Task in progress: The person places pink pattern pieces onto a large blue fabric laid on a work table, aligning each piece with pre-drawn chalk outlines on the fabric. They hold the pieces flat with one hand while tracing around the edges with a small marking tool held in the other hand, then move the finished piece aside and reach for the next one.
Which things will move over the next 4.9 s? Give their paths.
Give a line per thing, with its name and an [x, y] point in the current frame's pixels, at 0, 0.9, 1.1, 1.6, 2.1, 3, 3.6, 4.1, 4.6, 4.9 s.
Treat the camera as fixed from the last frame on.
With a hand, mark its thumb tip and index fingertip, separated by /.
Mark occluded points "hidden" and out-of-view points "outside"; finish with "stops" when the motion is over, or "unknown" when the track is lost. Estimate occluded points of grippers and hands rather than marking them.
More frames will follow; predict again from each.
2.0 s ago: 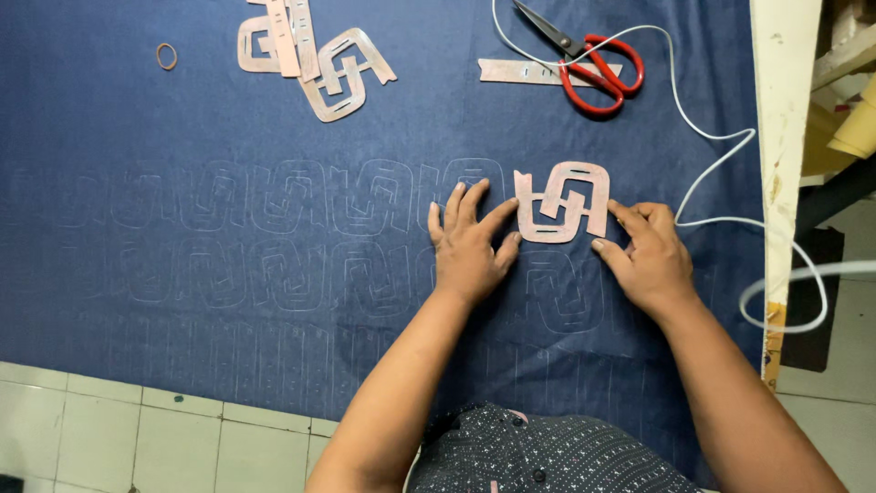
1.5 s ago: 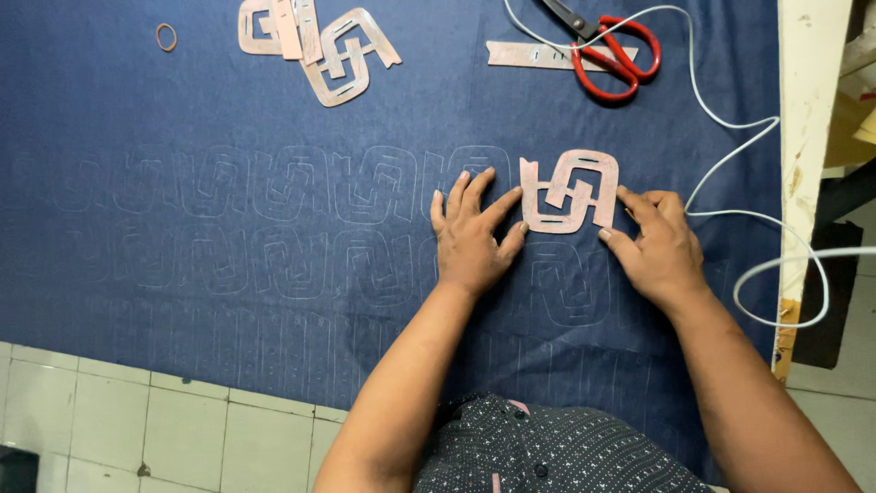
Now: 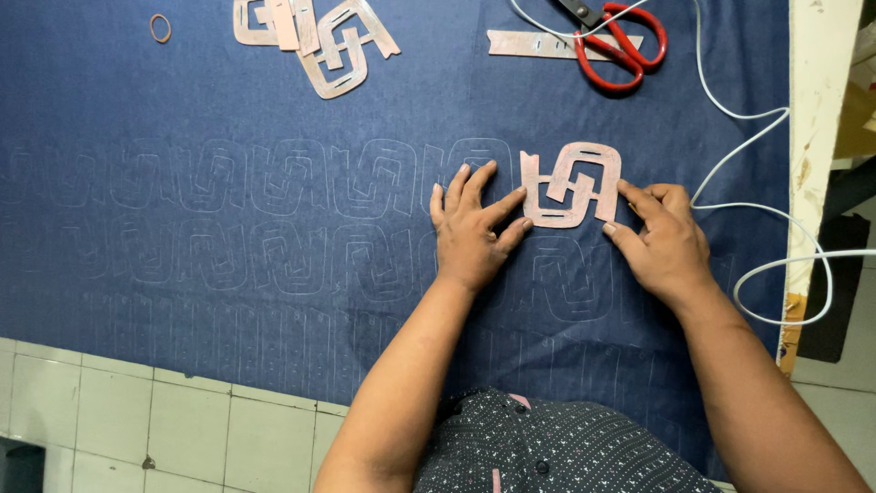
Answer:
thin brass marking pen: [632, 194] [591, 163] [541, 175] [530, 140] [534, 144] [555, 176] [580, 186] [594, 164] [614, 171] [610, 187]
left hand: [529, 226]/[523, 194] [545, 234]/[526, 188] [554, 237]/[528, 205] [543, 227]/[529, 206] [524, 223]/[527, 214] [526, 215]/[523, 209] [525, 216]/[525, 207] [521, 221]/[548, 188] [528, 218]/[546, 187] [521, 219]/[540, 188]
right hand: [607, 230]/[620, 186] [578, 164]/[574, 160] [523, 186]/[527, 191] [516, 144]/[521, 146] [525, 145]/[527, 145] [547, 175]/[551, 172] [572, 188]/[581, 181] [584, 169]/[589, 165] [601, 170]/[607, 168] [602, 186]/[602, 182]

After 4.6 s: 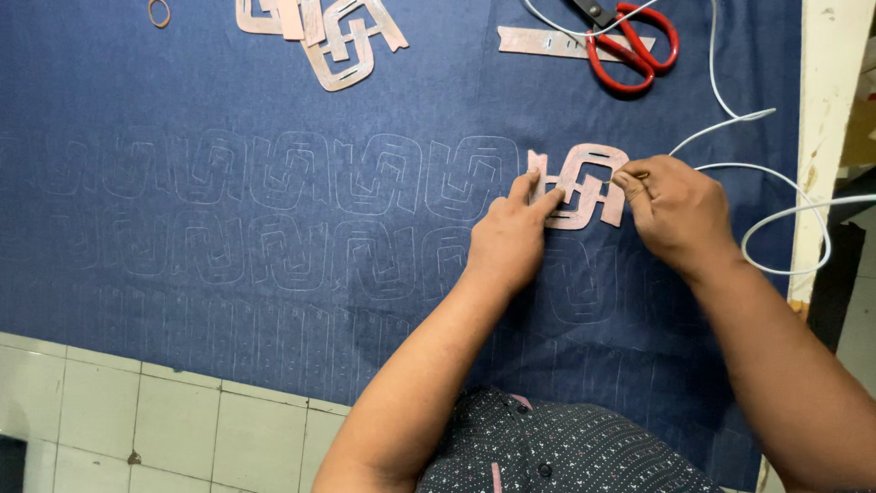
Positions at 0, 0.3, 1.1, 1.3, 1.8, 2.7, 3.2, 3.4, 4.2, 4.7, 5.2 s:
thin brass marking pen: [631, 175] [627, 191] [579, 229] [548, 218] [573, 179] [594, 136] [639, 194] [639, 222] [629, 200] [621, 150] [603, 178]
left hand: [542, 220]/[561, 190] [534, 221]/[554, 190] [538, 222]/[537, 196] [541, 230]/[536, 198] [545, 214]/[535, 197] [557, 215]/[569, 184] [566, 224]/[590, 194] [564, 223]/[590, 193] [560, 224]/[586, 193] [547, 213]/[559, 187] [549, 220]/[557, 173]
right hand: [618, 174]/[624, 172] [620, 190]/[619, 185] [570, 233]/[573, 225] [545, 219]/[543, 212] [566, 178]/[566, 175] [586, 134]/[587, 134] [631, 195]/[634, 188] [628, 225]/[633, 217] [616, 197]/[617, 194] [609, 150]/[614, 148] [591, 179]/[591, 178]

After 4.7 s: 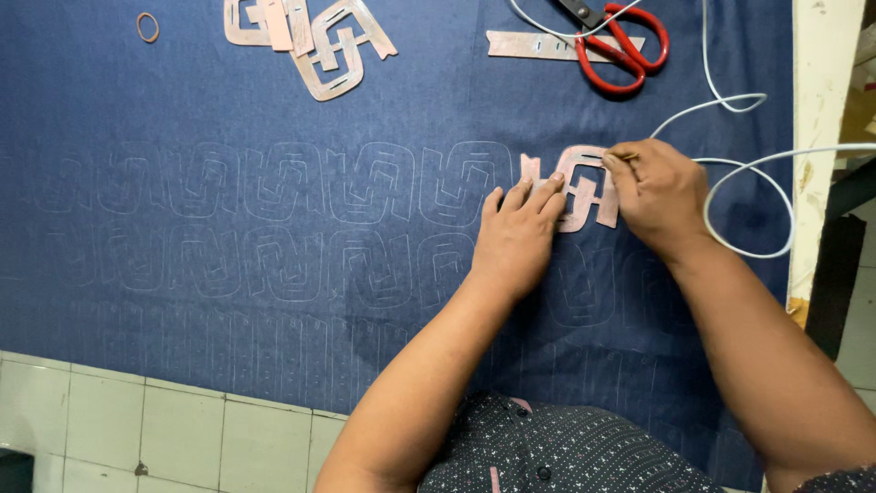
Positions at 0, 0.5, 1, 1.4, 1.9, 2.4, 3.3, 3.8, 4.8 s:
pink interlocking-loop pattern piece: [569, 189] [569, 188] [569, 188] [569, 187] [568, 186] [566, 187] [566, 185] [601, 202] [677, 192]
thin brass marking pen: [620, 156] [603, 184] [591, 203] [582, 206] [576, 205] [580, 218] [615, 152] [662, 178] [745, 226]
left hand: [547, 220]/[558, 193] [550, 227]/[556, 180] [552, 227]/[552, 176] [550, 229]/[550, 175] [549, 230]/[549, 174] [549, 228]/[549, 173] [547, 229]/[548, 174] [548, 234]/[536, 172] [631, 236]/[628, 190]
right hand: [607, 157]/[613, 153] [590, 186]/[591, 184] [577, 203]/[578, 197] [574, 209]/[575, 203] [565, 207]/[562, 199] [572, 220]/[577, 215] [615, 159]/[608, 154] [611, 196]/[627, 178] [722, 223]/[740, 216]

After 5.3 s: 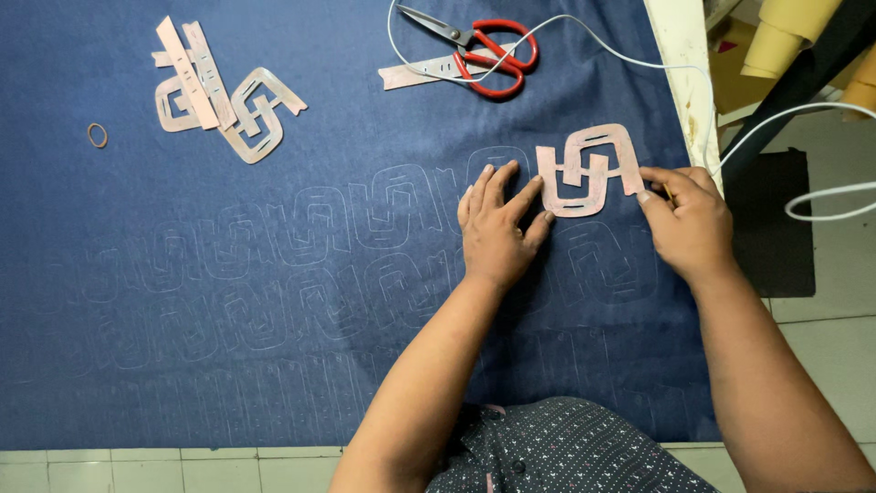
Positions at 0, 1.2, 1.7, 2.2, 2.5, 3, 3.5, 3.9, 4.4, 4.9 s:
thin brass marking pen: [658, 186] [662, 188] [560, 168] [548, 143] [540, 165] [548, 131] [568, 156] [573, 197] [608, 152] [602, 147]
left hand: [549, 215]/[538, 180] [547, 213]/[545, 186] [571, 231]/[550, 191] [568, 223]/[542, 182] [566, 226]/[550, 204] [553, 212]/[548, 205] [542, 203]/[539, 194] [540, 207]/[535, 194] [535, 206]/[543, 184] [538, 210]/[558, 180]
right hand: [644, 196]/[644, 173] [646, 195]/[644, 171] [550, 174]/[551, 174] [537, 154]/[542, 153] [528, 177]/[534, 175] [533, 134]/[537, 133] [558, 157]/[564, 153] [566, 199]/[568, 194] [593, 150]/[599, 149] [590, 144]/[597, 147]

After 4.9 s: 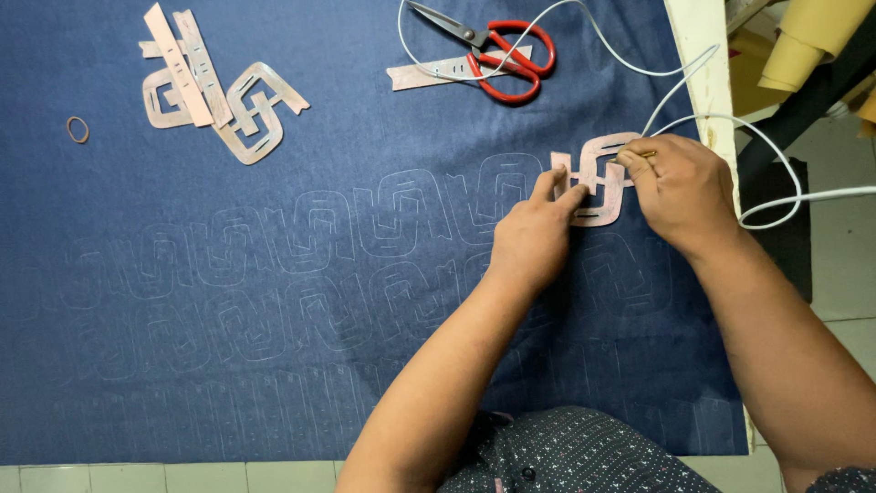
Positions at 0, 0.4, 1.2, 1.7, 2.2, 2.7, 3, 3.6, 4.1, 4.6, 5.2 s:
thin brass marking pen: [637, 156] [650, 167] [612, 226] [604, 185] [596, 162] [617, 123] [664, 138] [679, 201] [676, 200] [667, 165] [618, 162]
left hand: [564, 219]/[586, 188] [566, 218]/[584, 186] [570, 224]/[569, 188] [572, 216]/[561, 198] [564, 217]/[560, 198] [572, 218]/[590, 181] [579, 218]/[592, 180] [574, 214]/[590, 179] [572, 215]/[593, 179] [568, 216]/[589, 178] [564, 213]/[582, 184]
right hand: [624, 153]/[630, 156] [640, 165]/[644, 170] [598, 229]/[603, 219] [592, 183]/[596, 180] [587, 165]/[590, 162] [604, 124]/[609, 126] [654, 137]/[660, 139] [665, 201]/[668, 198] [658, 201]/[663, 197] [651, 162]/[653, 167] [608, 163]/[613, 155]

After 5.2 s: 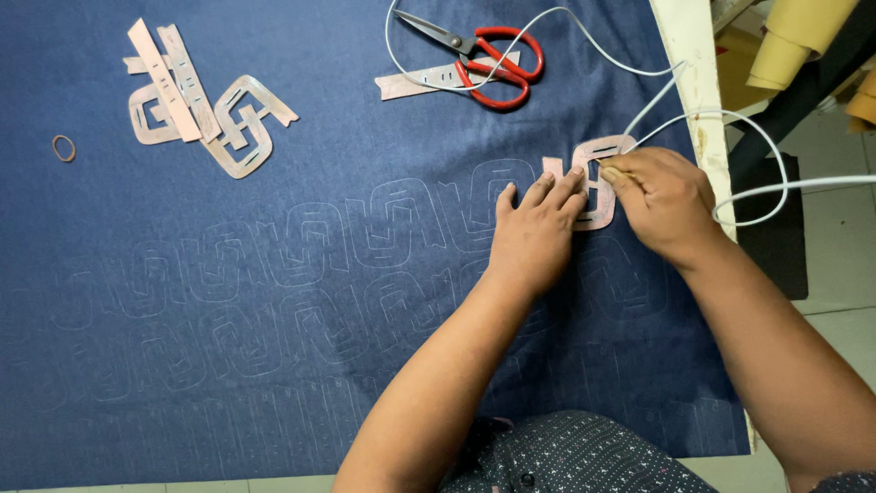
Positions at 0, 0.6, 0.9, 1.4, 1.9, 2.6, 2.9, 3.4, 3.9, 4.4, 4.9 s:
pink interlocking-loop pattern piece: [593, 182] [592, 182] [592, 182] [591, 182] [589, 182] [588, 183] [588, 183] [588, 183] [586, 182] [586, 183] [576, 280]
thin brass marking pen: [617, 168] [642, 158] [660, 152] [617, 166] [623, 176] [614, 199] [612, 197] [599, 220] [630, 161] [655, 136] hidden
left hand: [565, 220]/[582, 190] [562, 221]/[580, 193] [562, 220]/[578, 192] [558, 218]/[572, 201] [557, 214]/[572, 189] [563, 218]/[567, 170] [565, 222]/[565, 171] [566, 226]/[566, 171] [563, 222]/[564, 169] [565, 225]/[581, 185] [554, 325]/[565, 284]
right hand: [607, 170]/[612, 162] [627, 154]/[620, 155] [641, 142]/[647, 150] [607, 164]/[609, 160] [611, 175]/[610, 170] [602, 198]/[603, 193] [597, 196]/[603, 192] [585, 223]/[586, 214] [619, 156]/[618, 159] [634, 129]/[639, 140] [631, 278]/[622, 269]

